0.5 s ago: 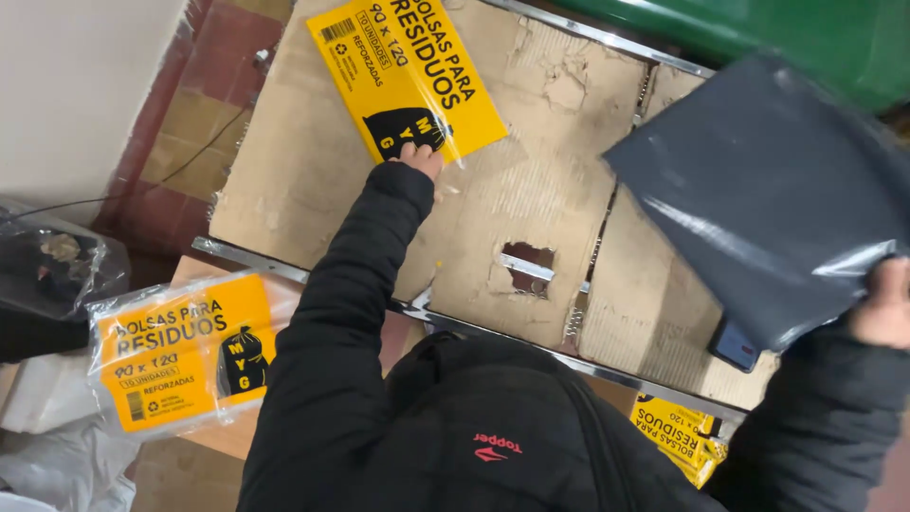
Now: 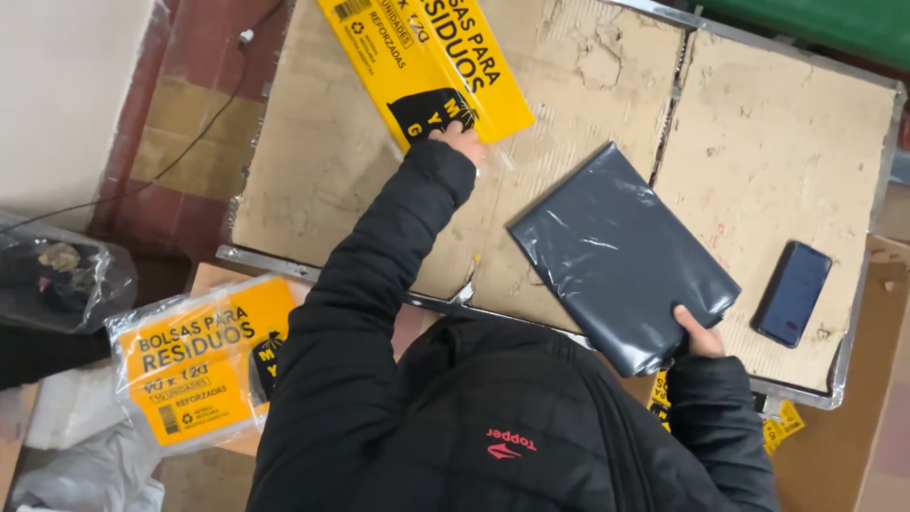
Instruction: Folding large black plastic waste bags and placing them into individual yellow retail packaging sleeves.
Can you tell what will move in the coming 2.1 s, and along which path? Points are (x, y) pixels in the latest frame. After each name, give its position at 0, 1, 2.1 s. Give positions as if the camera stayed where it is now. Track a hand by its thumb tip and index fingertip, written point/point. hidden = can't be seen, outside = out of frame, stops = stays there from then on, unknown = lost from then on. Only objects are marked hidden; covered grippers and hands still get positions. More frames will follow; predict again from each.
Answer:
yellow printed packaging sleeve: (424, 60) (437, 70) (458, 52)
folded black plastic waste bags: (623, 257) (574, 249) (502, 221)
left hand: (473, 161)/(474, 158) (476, 162)/(486, 139) (429, 179)/(422, 173)
right hand: (680, 307)/(679, 294) (660, 259)/(649, 248) (564, 138)/(567, 138)

